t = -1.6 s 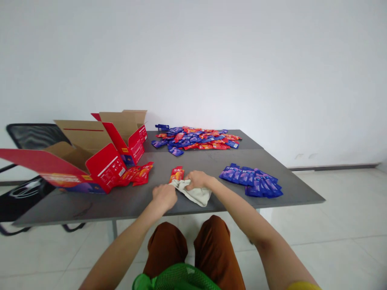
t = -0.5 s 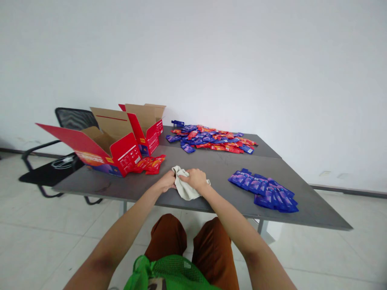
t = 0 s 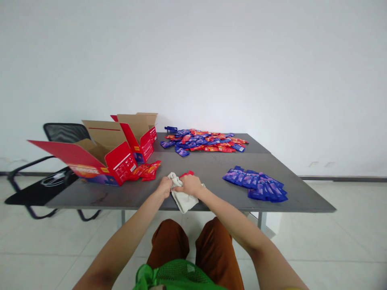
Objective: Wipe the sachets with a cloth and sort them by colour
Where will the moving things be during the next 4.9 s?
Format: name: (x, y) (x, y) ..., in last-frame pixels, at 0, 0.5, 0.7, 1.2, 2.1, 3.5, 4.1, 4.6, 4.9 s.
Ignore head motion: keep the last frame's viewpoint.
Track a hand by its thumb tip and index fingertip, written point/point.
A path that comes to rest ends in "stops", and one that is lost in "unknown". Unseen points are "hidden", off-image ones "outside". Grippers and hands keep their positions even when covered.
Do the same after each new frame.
off-white cloth: (184, 196) (196, 178) (198, 179) (198, 179) (202, 197) (202, 182) (199, 181) (200, 186) (207, 184)
red sachet: (186, 176) (162, 172) (137, 154) (147, 170) stops
left hand: (178, 181)/(179, 179) (153, 174)/(156, 168) (137, 161)/(133, 150) (140, 169)/(137, 169) (194, 152)/(193, 150) (177, 189)/(186, 176) (173, 189)/(185, 181) (174, 189)/(186, 181) (172, 197)/(185, 181)
right hand: (173, 189)/(181, 185) (194, 172)/(201, 172) (195, 173)/(202, 173) (196, 173)/(203, 173) (197, 190)/(203, 186) (200, 170)/(204, 164) (191, 174)/(196, 172) (192, 184)/(187, 178) (199, 180)/(196, 175)

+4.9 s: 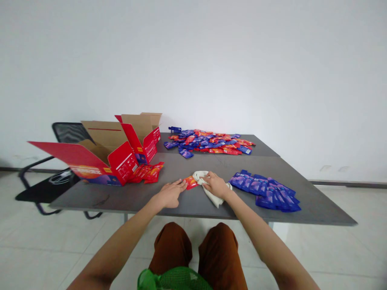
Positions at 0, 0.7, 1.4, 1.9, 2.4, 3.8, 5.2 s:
off-white cloth: (212, 189) (212, 185) (203, 183) (201, 206) (218, 198) (218, 198) (205, 189)
red sachet: (190, 183) (193, 176) (189, 188) (195, 181) hidden (154, 172) (154, 172)
blue sachet: (186, 153) (186, 153) (186, 153) (186, 153) (186, 153) (189, 153) (189, 194)
left hand: (175, 201)/(189, 185) (190, 183)/(190, 177) (188, 185)/(190, 185) (186, 185)/(189, 184) unknown
right hand: (203, 185)/(200, 178) (208, 175)/(208, 169) (196, 177)/(199, 176) (194, 200)/(187, 197) (216, 191)/(212, 184) (216, 192)/(212, 184) (203, 182)/(200, 178)

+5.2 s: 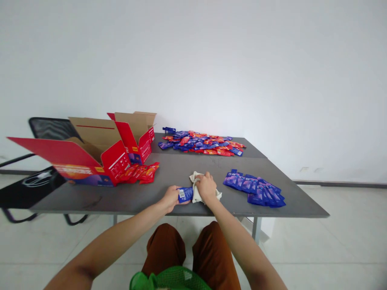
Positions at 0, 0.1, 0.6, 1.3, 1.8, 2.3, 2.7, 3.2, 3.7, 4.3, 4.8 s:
off-white cloth: (201, 188) (203, 192) (192, 195) (193, 195) (210, 185) (187, 197) (194, 183) (188, 195) (191, 183) (202, 202) (217, 209)
blue sachet: (185, 194) (185, 194) (176, 188) (177, 190) (174, 179) (183, 175) (176, 186) (182, 177) (175, 186) (181, 183) (179, 178)
left hand: (181, 192)/(183, 188) (178, 192)/(180, 187) (175, 188)/(178, 183) (177, 191)/(181, 186) (167, 185)/(170, 181) (173, 201)/(177, 203) (172, 203)/(180, 198) (173, 203)/(180, 200) (175, 201)/(181, 198) (170, 191)/(170, 194) (182, 184)/(173, 182)
right hand: (199, 182)/(196, 179) (203, 183)/(200, 179) (187, 188)/(183, 181) (187, 187)/(182, 181) (206, 176)/(206, 171) (178, 192)/(172, 189) (187, 178)/(185, 176) (182, 192)/(173, 192) (190, 178)/(181, 176) (198, 196)/(189, 198) (216, 199)/(211, 191)

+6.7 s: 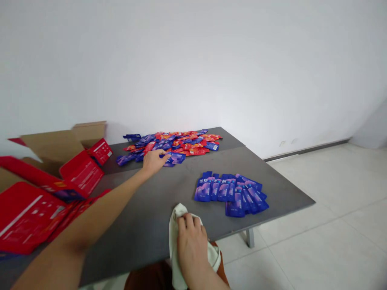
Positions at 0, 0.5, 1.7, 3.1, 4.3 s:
off-white cloth: (187, 246) (177, 254) (157, 232) (133, 248) (155, 229)
blue sachet: (166, 158) (139, 220) (138, 212) (158, 216) (129, 224)
left hand: (170, 155)/(167, 155) (141, 211)/(150, 197) (137, 245)/(131, 230) (128, 239)/(135, 230) (118, 231)/(124, 232)
right hand: (185, 229)/(179, 220) (181, 236)/(172, 224) (147, 226)/(133, 223) (127, 240)/(111, 232) (155, 219)/(146, 211)

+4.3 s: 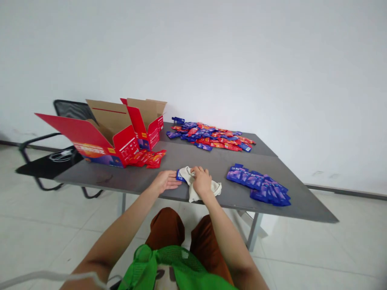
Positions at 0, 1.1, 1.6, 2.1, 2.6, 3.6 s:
off-white cloth: (197, 184) (203, 198) (214, 199) (214, 199) (216, 198) (190, 182)
blue sachet: (180, 175) (226, 161) (227, 167) stops
blue sachet: (204, 147) (204, 147) (204, 147) (206, 148) (198, 156) (177, 188)
left hand: (177, 174)/(179, 178) (222, 161)/(218, 163) (222, 166)/(220, 167) (208, 151)/(212, 147) (192, 160)/(203, 159) (174, 198)/(181, 191)
right hand: (199, 178)/(193, 171) (199, 185)/(204, 182) (211, 186)/(217, 184) (212, 187)/(216, 184) (213, 185)/(217, 184) (181, 177)/(182, 167)

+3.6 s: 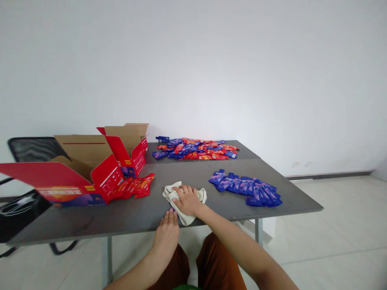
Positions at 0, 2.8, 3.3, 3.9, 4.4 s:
off-white cloth: (184, 202) (181, 211) (179, 190) (188, 207) (188, 197)
blue sachet: (172, 213) (181, 187) (184, 208) (175, 187) (179, 209)
left hand: (171, 225)/(176, 214) (169, 191)/(175, 190) (178, 211)/(180, 201) (175, 207)/(177, 199) (180, 202)/(177, 196)
right hand: (174, 199)/(174, 188) (166, 208)/(166, 194) (182, 175)/(179, 179) (178, 202)/(175, 192) (177, 194)/(177, 187)

